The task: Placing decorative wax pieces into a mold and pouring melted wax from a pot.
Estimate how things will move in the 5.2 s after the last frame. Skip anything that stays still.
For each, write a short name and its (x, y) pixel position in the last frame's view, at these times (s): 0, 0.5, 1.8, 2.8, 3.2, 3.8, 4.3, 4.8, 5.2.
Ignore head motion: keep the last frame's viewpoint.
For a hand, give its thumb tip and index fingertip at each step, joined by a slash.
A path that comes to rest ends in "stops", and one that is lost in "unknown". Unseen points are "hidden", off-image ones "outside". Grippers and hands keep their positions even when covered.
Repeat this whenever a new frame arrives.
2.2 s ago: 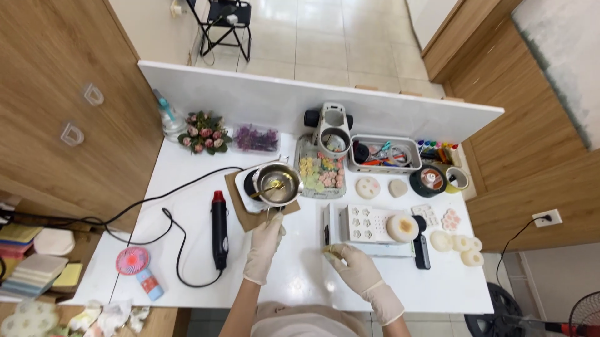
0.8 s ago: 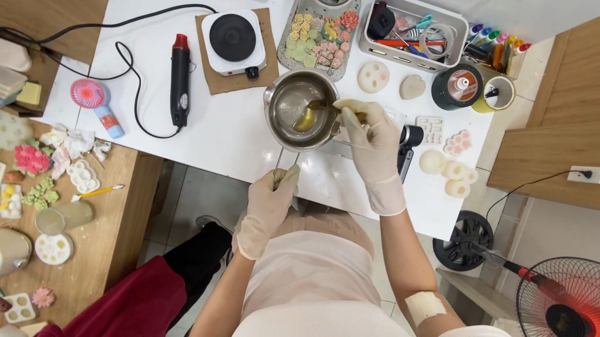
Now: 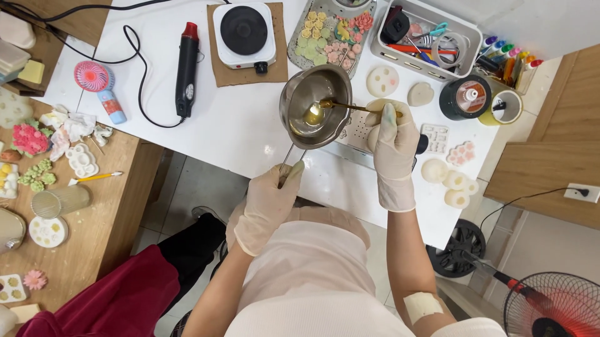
steel melting pot: (316, 108) (328, 106) (308, 95) (309, 98) (314, 99) (324, 95) (326, 94) (319, 94) (305, 94)
gold spoon: (347, 107) (348, 115) (371, 103) (371, 98) (359, 99) (350, 98) (347, 99) (369, 96) (369, 98)
left hand: (300, 169)/(296, 181) (308, 166)/(301, 174) (298, 147)/(291, 160) (298, 153)/(290, 161) (300, 154)/(292, 161) (307, 152)/(295, 162) (308, 149)/(297, 160) (302, 151)/(293, 155) (294, 148)/(283, 156)
right hand: (389, 107)/(375, 107) (395, 105)/(382, 110) (417, 91)/(402, 98) (416, 89)/(403, 95) (411, 88)/(393, 94) (392, 86)/(379, 93) (390, 81)/(376, 89) (412, 81)/(398, 88) (411, 82)/(397, 90)

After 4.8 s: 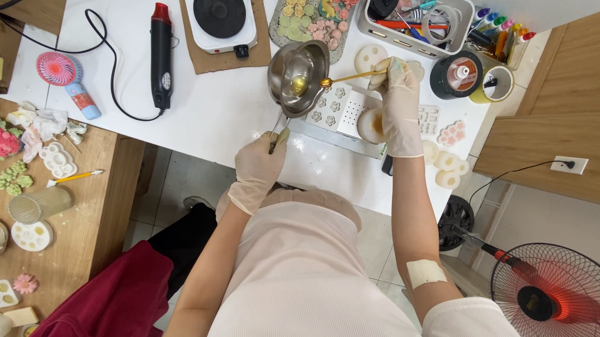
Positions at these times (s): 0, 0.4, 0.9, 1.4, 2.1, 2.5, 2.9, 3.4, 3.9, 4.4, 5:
steel melting pot: (298, 79) (284, 78) (286, 79) (291, 77) (308, 74) (310, 74) (298, 74) (291, 72) (290, 78) (298, 78) (304, 74)
gold spoon: (352, 77) (352, 79) (351, 80) (352, 76) (333, 78) (334, 79) (353, 74) (357, 77) (354, 78) (355, 76) (330, 81)
right hand: (396, 60)/(381, 68) (394, 61)/(380, 70) (384, 66)/(374, 71) (395, 58)/(382, 67) (375, 62)/(362, 67) (376, 60)/(363, 68) (397, 58)/(382, 66) (396, 61)/(383, 69) (385, 68)/(375, 72) (400, 62)/(385, 70) (369, 69)/(355, 75)

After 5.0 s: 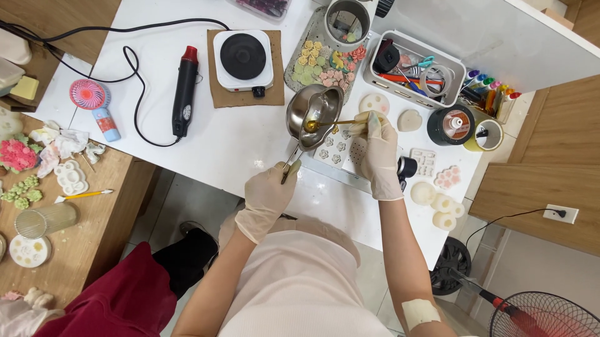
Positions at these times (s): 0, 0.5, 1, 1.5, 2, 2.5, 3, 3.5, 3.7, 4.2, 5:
steel melting pot: (314, 116) (312, 120) (305, 121) (303, 122) (304, 120) (305, 121) (311, 123) (309, 124) (311, 127) (324, 130) (331, 133)
gold spoon: (337, 123) (348, 124) (360, 128) (360, 128) (358, 128) (360, 130) (347, 120) (348, 128) (349, 131) (353, 135) (351, 148)
left hand: (296, 168)/(286, 174) (296, 169)/(286, 176) (291, 171)/(282, 179) (288, 172)/(278, 180) (288, 172)/(278, 180) (289, 174)/(279, 181) (290, 177)/(278, 182) (289, 178)/(278, 184) (290, 180)/(278, 188) (297, 182)/(284, 190) (299, 181)/(290, 184)
right hand: (373, 115)/(360, 119) (388, 115)/(373, 121) (399, 121)/(384, 126) (396, 121)/(383, 125) (390, 124)/(379, 127) (402, 122)/(387, 126) (388, 121)/(373, 122) (386, 134)/(372, 133) (385, 138)/(371, 137) (386, 145)/(373, 144) (391, 152)/(375, 153)

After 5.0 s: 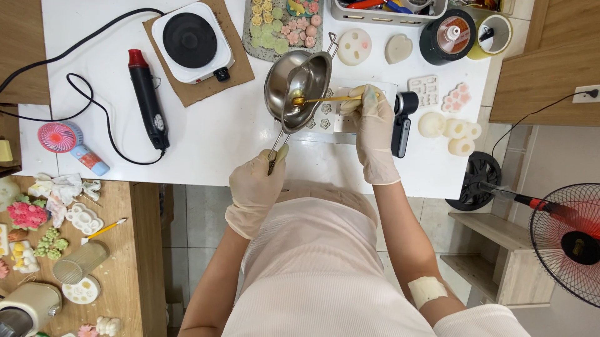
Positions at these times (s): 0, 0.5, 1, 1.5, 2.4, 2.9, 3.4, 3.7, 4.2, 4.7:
steel melting pot: (297, 91) (278, 90) (275, 89) (279, 89) (289, 89) (281, 85) (279, 86) (280, 86) (282, 87) (291, 90)
gold spoon: (325, 99) (341, 101) (333, 105) (336, 105) (315, 101) (331, 104) (336, 108) (333, 112) (336, 108) (320, 99)
left hand: (280, 155)/(272, 161) (270, 150)/(261, 162) (268, 149)/(258, 162) (271, 151)/(262, 159) (277, 154)/(267, 165) (273, 148)/(263, 157) (270, 149)/(262, 158) (269, 150)/(262, 156) (271, 152)/(262, 157) (279, 152)/(268, 164)
right hand: (370, 88)/(353, 96) (387, 93)/(370, 102) (365, 102)/(354, 106) (371, 103)/(361, 105) (357, 97)/(341, 102) (376, 101)/(359, 103) (376, 108)/(362, 109) (366, 116)/(355, 116) (374, 112)/(363, 112) (358, 109)/(351, 105)

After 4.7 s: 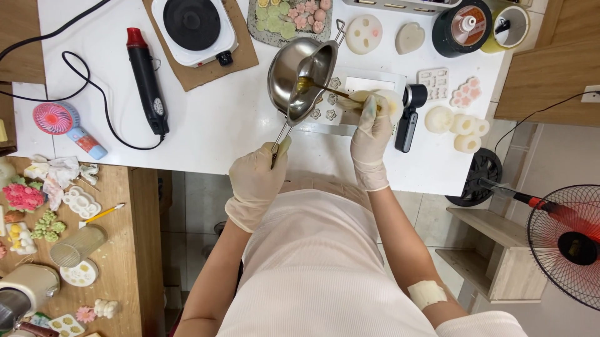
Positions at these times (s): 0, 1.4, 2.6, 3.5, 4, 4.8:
steel melting pot: (301, 80) (290, 79) (294, 85) (286, 79) (286, 79) (298, 80)
gold spoon: (330, 91) (344, 105) (324, 95) (348, 103) (342, 106) (340, 87)
right hand: (370, 103)/(363, 98) (379, 114)/(367, 113) (358, 105)/(356, 99) (393, 105)/(375, 105) (372, 118)/(368, 114) (382, 99)/(371, 97)

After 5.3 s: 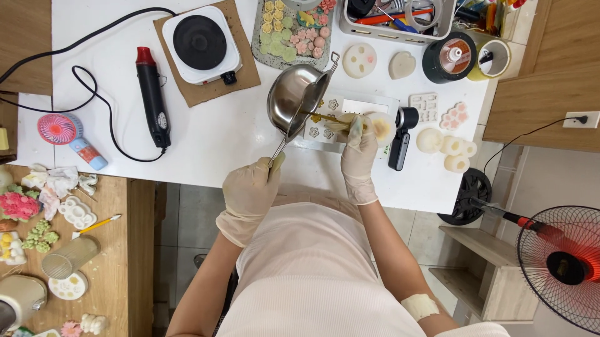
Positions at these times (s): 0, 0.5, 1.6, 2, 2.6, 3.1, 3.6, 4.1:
steel melting pot: (298, 100) (292, 97) (286, 100) (290, 102) (289, 103) (264, 97) stops
gold spoon: (325, 118) (332, 119) (331, 128) (330, 118) (318, 124) (341, 109) (337, 112) (335, 112)
left hand: (279, 161)/(267, 167) (276, 157)/(264, 162) (270, 159)/(260, 167) (273, 164)/(264, 170) (272, 165)/(262, 169) (260, 161)/(251, 169) stops
right hand: (356, 123)/(349, 121) (374, 120)/(358, 121) (355, 144)/(353, 142) (365, 128)/(358, 126) (347, 127)/(336, 124) (383, 113)/(365, 114) (359, 123)/(354, 121) (354, 123)/(352, 121)

